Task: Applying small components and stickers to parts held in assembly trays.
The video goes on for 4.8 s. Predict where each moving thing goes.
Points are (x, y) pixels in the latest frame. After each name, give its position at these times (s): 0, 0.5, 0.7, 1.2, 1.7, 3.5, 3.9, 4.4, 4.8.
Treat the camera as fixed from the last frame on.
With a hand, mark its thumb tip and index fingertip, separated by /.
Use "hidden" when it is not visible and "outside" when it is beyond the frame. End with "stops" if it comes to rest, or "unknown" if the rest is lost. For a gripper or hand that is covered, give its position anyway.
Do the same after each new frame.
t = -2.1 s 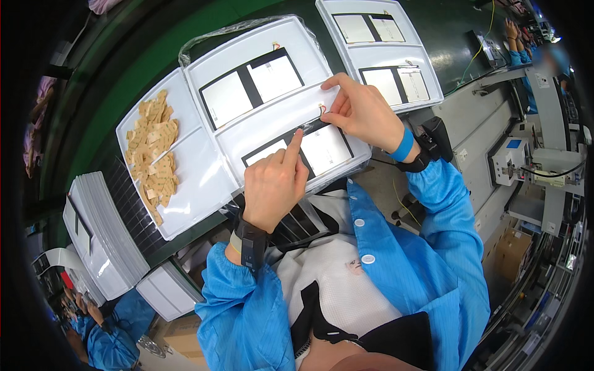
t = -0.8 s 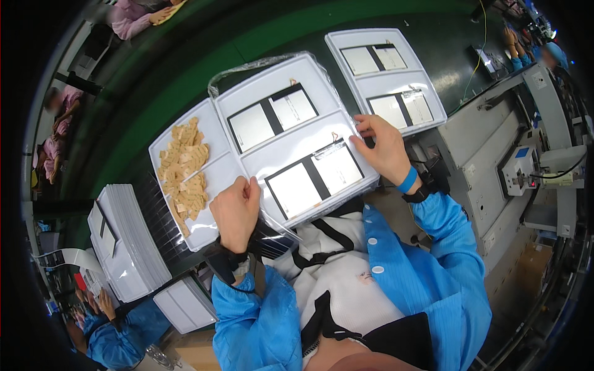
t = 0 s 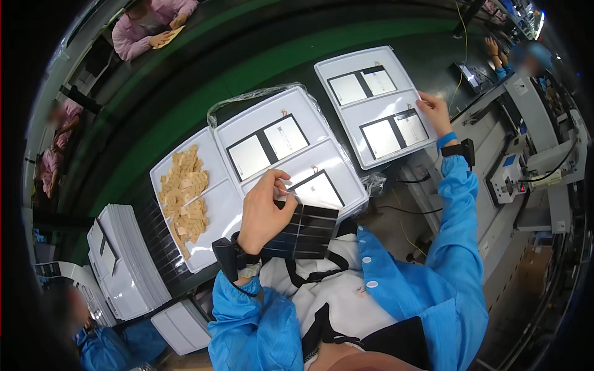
clear sheet of black sticker strips: (302, 230) (297, 187) (294, 188) (289, 201) (297, 203) (282, 184) stops
black sticker strip: hidden hidden hidden hidden (284, 174) (276, 125) (275, 121) stops
left hand: (290, 192)/(285, 180) (269, 170)/(265, 166) (258, 171)/(257, 174) (281, 182)/(256, 159) (296, 184)/(279, 170) (277, 151)/(270, 131) (277, 148)/(269, 128) unknown
right hand: (417, 103)/(416, 91) (366, 109)/(358, 96) (311, 164)/(300, 132) (303, 172)/(295, 139) (312, 164)/(296, 147) (286, 120)/(286, 100) (285, 116)/(284, 97) (287, 118)/(286, 97) (285, 139)/(274, 121)

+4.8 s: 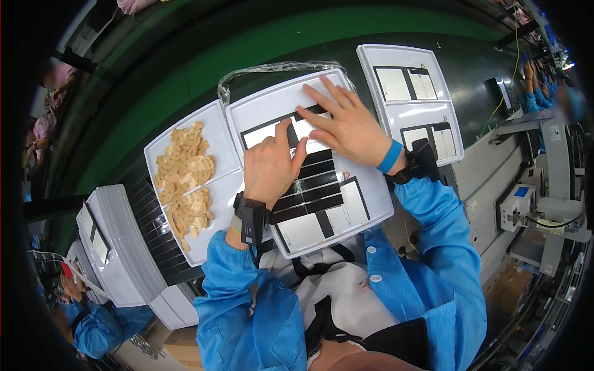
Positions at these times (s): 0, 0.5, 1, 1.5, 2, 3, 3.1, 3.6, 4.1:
clear sheet of black sticker strips: (304, 185) (309, 194) (316, 200) (262, 275) (300, 268) (305, 268) (305, 268) (278, 271) (275, 267)
black sticker strip: hidden hidden (296, 173) (347, 177) (336, 183) (337, 187) (337, 187) (446, 141) (446, 141)
left hand: (302, 141)/(288, 123) (303, 150)/(282, 114) (277, 181)/(264, 171) (219, 226)/(225, 223) (325, 219)/(318, 216) (322, 215)/(326, 190) (322, 215)/(325, 191) (275, 209)/(265, 210) (267, 204)/(257, 211)
right hand: (315, 133)/(305, 108) (321, 161)/(311, 130) (332, 175)/(337, 134) (368, 176)/(363, 148) (351, 176)/(351, 149) (348, 176)/(350, 149) (349, 177)/(352, 152) (353, 209)/(346, 177) (376, 166)/(385, 159)

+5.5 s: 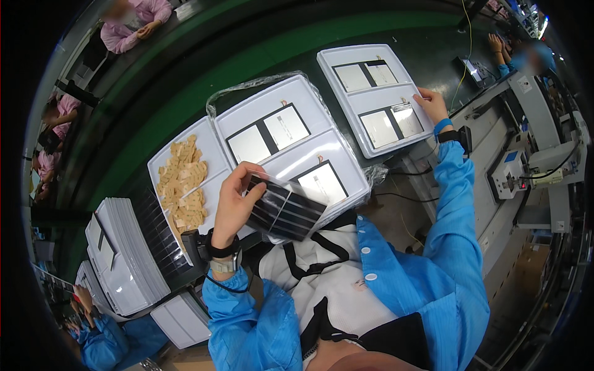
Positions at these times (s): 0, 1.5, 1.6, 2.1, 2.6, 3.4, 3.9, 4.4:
clear sheet of black sticker strips: (283, 208) (293, 180) (296, 184) (282, 173) stops
black sticker strip: hidden (291, 161) (286, 166) (289, 110) (285, 112) (280, 115) stops
left hand: (263, 188)/(263, 173) (274, 178)/(274, 163) (274, 178)/(276, 162) (277, 139)/(269, 134) (277, 144)/(266, 128) (278, 144)/(274, 119) (278, 144)/(273, 120) (277, 143)/(269, 124)
right hand: (413, 97)/(414, 87) (315, 155)/(303, 124) (315, 156)/(298, 131) (299, 103)/(298, 84) unknown

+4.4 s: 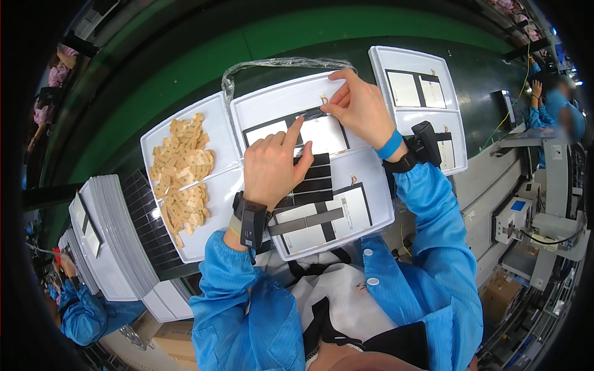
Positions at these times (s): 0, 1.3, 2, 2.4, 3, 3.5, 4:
clear sheet of black sticker strips: (303, 184) (323, 201) (327, 227) (248, 278) (299, 272) (303, 273) (306, 275)
black sticker strip: hidden (287, 200) (299, 226) (365, 192) (344, 189) (343, 194) (340, 195)
left hand: (307, 146)/(301, 120) (292, 195)/(274, 169) (304, 215)/(277, 180) (208, 248)/(205, 228) (321, 220)/(324, 211) (320, 221)/(329, 195) (320, 220)/(327, 196)
right hand: (327, 108)/(334, 81) (338, 186)/(348, 147) (330, 194)/(327, 151) (392, 183)/(399, 145) (358, 179)/(358, 150) (355, 183)/(358, 153) (354, 183)/(359, 155)

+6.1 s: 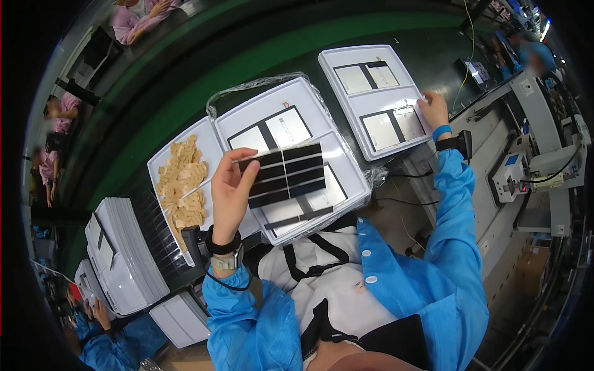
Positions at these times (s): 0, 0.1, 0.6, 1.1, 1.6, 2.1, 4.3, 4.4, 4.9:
clear sheet of black sticker strips: (284, 174) (283, 164) (261, 169) (282, 176) (290, 161) (284, 154) (281, 172) (284, 179) (282, 267)
black sticker strip: hidden hidden hidden (272, 159) (286, 112) (283, 120) (278, 116) stops
black sticker strip: hidden hidden hidden hidden hidden hidden (237, 165) (231, 175) (307, 176)
left hand: (256, 168)/(252, 158) (252, 153)/(249, 149) (230, 174)/(226, 176) (278, 175)/(268, 166) (281, 145)/(271, 136) (281, 149)/(269, 131) (262, 173)/(237, 154) (266, 178)/(243, 159) (288, 210)/(286, 201)
right hand: (416, 98)/(417, 88) (394, 84)/(390, 74) (291, 152)/(282, 118) (289, 154)/(273, 121) (300, 101)/(295, 87) (295, 112)/(289, 97) (285, 152)/(274, 122) (283, 155)/(275, 134) (331, 164)/(322, 147)

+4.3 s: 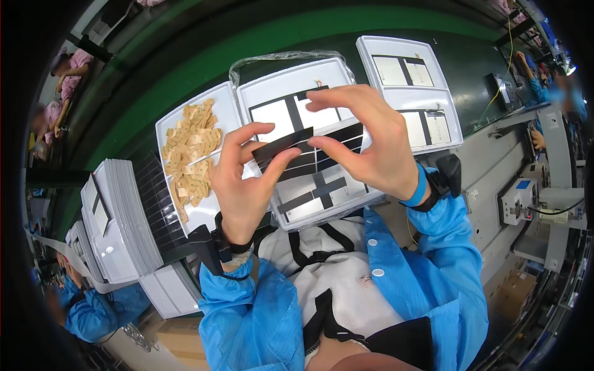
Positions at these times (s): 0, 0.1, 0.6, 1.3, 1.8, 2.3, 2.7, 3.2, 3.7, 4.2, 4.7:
white tray with two panels: (309, 139) (309, 139) (309, 139) (309, 139) (309, 139) (309, 139) (309, 139) (315, 128) (416, 88) (410, 89) (415, 93)
clear sheet of black sticker strips: (314, 154) (316, 163) (293, 254) (310, 242) (313, 242) (317, 243) (284, 241) (281, 249) (316, 205) (314, 171) (311, 149)
black sticker strip: (283, 143) (282, 156) (338, 163) (337, 159) (335, 159) (348, 156) stops
left hand: (290, 151)/(265, 126) (293, 157)/(271, 133) (308, 194)/(307, 184) (319, 186)/(329, 160) (320, 189)/(326, 160) (321, 186)/(326, 156) (277, 177)/(261, 187) (271, 177)/(262, 191) (301, 175)/(300, 163) (288, 159)/(284, 142) (277, 139)/(274, 144)
right hand: (321, 133)/(318, 98) (321, 136)/(318, 112) (357, 153)/(351, 133) (352, 149)/(349, 127) (347, 152)/(350, 126) (346, 174)/(335, 156) (380, 156)/(378, 137) (385, 136)/(392, 131) (466, 102)/(466, 88) (450, 104)/(450, 92) (346, 148)/(343, 115)

